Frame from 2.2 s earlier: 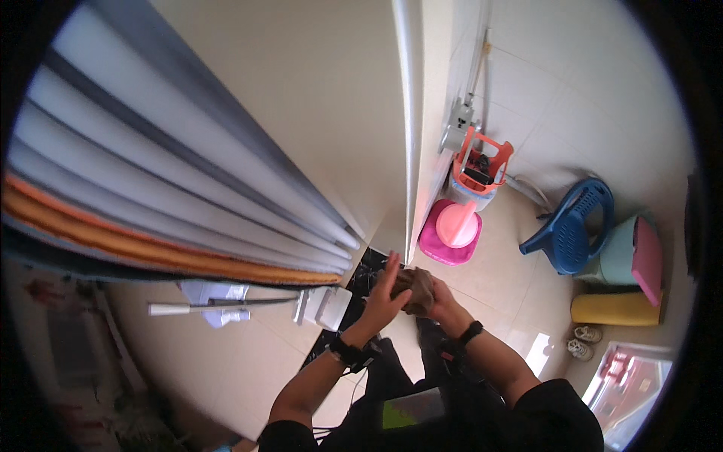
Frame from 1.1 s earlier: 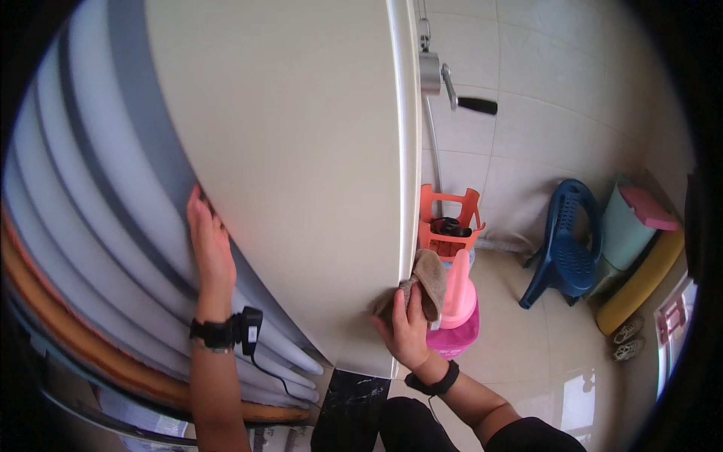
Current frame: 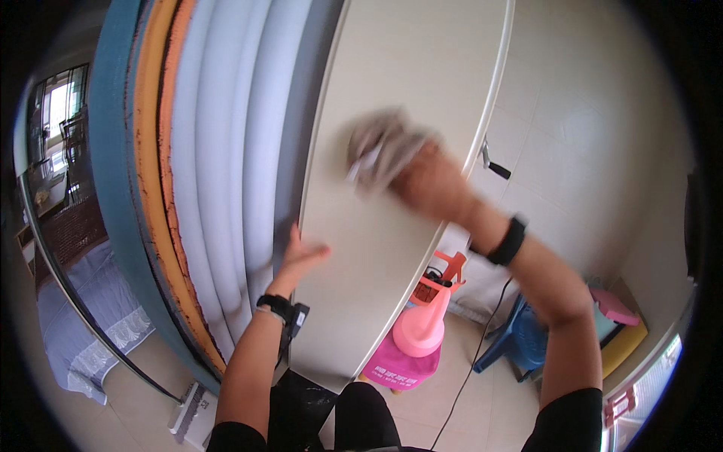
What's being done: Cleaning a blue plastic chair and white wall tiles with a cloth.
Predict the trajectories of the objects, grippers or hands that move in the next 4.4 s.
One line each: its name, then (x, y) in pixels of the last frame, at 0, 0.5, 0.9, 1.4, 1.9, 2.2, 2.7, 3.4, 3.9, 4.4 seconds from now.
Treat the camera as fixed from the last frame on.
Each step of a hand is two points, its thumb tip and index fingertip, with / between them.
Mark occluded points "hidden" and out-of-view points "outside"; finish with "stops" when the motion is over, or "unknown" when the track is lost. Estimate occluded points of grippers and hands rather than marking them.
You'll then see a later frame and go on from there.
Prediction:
brown cleaning cloth: (381, 149) (297, 135) (330, 249) (354, 223) (306, 204) (304, 297) (349, 20) (359, 228) (384, 283) (451, 162)
left hand: (323, 239)/(300, 216) (327, 254)/(293, 222) (320, 277)/(295, 252) (375, 235)/(353, 209) (301, 164)/(300, 160) (287, 242)/(294, 244) (376, 37)/(362, 3) (365, 225)/(367, 201) (396, 296)/(412, 288) (465, 173)/(475, 158)
right hand: (395, 182)/(387, 167) (312, 188)/(301, 162) (346, 283)/(332, 270) (445, 187)/(466, 150) (437, 185)/(470, 151) (439, 185)/(470, 152) (436, 190)/(471, 156) (449, 189)/(471, 159) (472, 190)/(475, 157) (501, 298)/(501, 277)

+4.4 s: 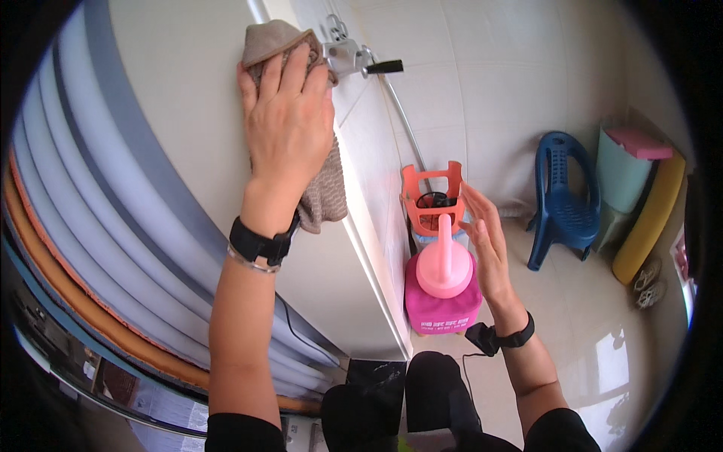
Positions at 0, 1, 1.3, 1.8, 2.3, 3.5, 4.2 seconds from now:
brown cleaning cloth: (296, 107) (323, 206) (356, 262) (262, 240) (259, 257) (336, 268) (357, 320)
left hand: (324, 104)/(323, 79) (343, 207)/(348, 175) (370, 265)/(376, 247) (252, 230)/(228, 222) (217, 217)/(216, 202) (366, 272)/(334, 262) (374, 295)/(356, 306)
right hand: (481, 218)/(472, 186) (502, 297)/(499, 274) (502, 302)/(503, 281) (482, 299)/(483, 275) (310, 172)/(331, 111) (305, 179)/(333, 116) (306, 170)/(333, 112)

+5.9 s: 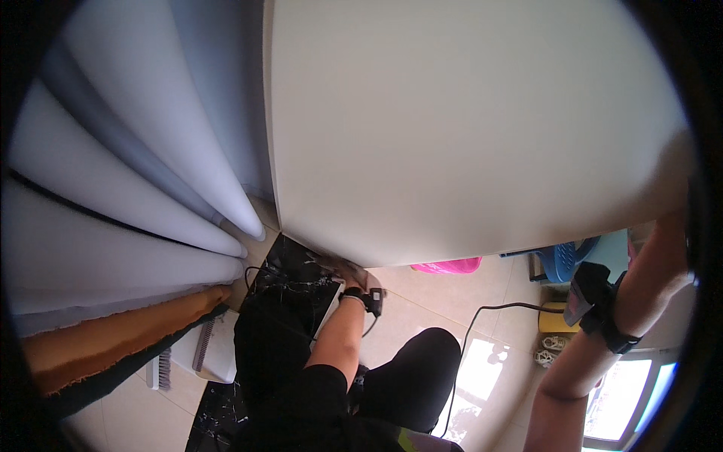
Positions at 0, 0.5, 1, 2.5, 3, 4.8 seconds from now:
brown cleaning cloth: (342, 269) (325, 259) (311, 254) (506, 303) hidden (388, 264)
left hand: (335, 257)/(344, 254) (294, 232)/(306, 229) (307, 243)/(313, 237) (573, 320)/(598, 260) unknown

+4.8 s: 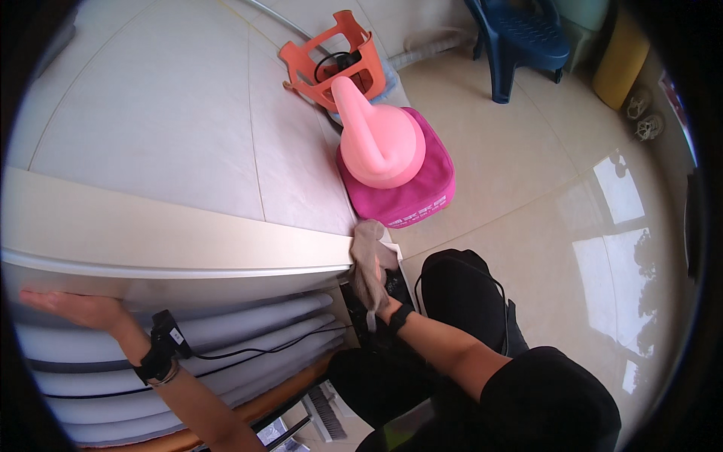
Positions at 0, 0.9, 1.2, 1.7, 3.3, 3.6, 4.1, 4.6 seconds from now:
brown cleaning cloth: (369, 260) (389, 252) (387, 266) (320, 275) hidden hidden hidden hidden
left hand: (56, 296)/(22, 293) (78, 269)/(28, 299) unknown
right hand: (344, 254)/(339, 245) (394, 242)/(387, 240) (370, 261)/(371, 252) (294, 281)/(291, 253) unknown

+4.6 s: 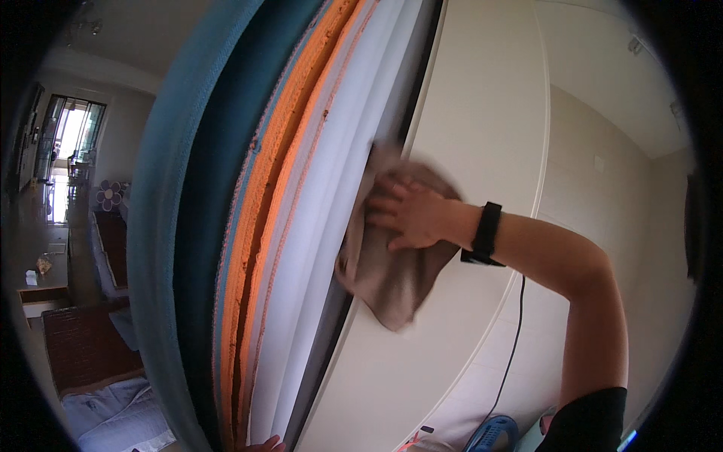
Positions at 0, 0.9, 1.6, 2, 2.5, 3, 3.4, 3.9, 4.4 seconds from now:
brown cleaning cloth: (393, 240) (333, 360) (348, 316) (319, 423) (313, 424) (315, 450) (403, 312) outside (470, 238)
left hand: outside/(277, 448) outside unknown
right hand: (388, 230)/(376, 204) (337, 348)/(337, 344) (333, 309)/(338, 300) (305, 417)/(306, 411) (306, 421)/(305, 413) (317, 448)/(315, 447) (409, 328)/(408, 305) (379, 447)/(370, 444) (482, 235)/(489, 207)

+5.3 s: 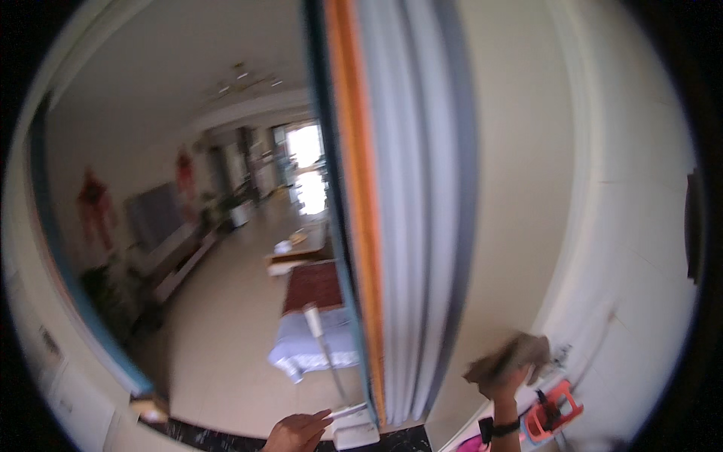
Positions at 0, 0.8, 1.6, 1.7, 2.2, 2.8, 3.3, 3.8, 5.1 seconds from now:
brown cleaning cloth: (508, 362) (185, 425) (92, 395) (89, 391) (75, 393) (58, 351) (66, 337) (50, 282) (36, 188)
left hand: (323, 428)/(331, 414) outside/(126, 443) (83, 411)/(88, 411) (73, 405)/(78, 405) (55, 385)/(55, 385) (46, 354)/(46, 354) (59, 337)/(57, 333) (49, 303)/(41, 295) (70, 337)/(66, 327)
right hand: (508, 364)/(507, 349) (174, 401)/(171, 393) (96, 390)/(95, 391) (96, 385)/(95, 387) (94, 377)/(90, 382) (73, 332)/(72, 333) (73, 327)/(66, 336) (47, 283)/(47, 272) (28, 185)/(32, 173)

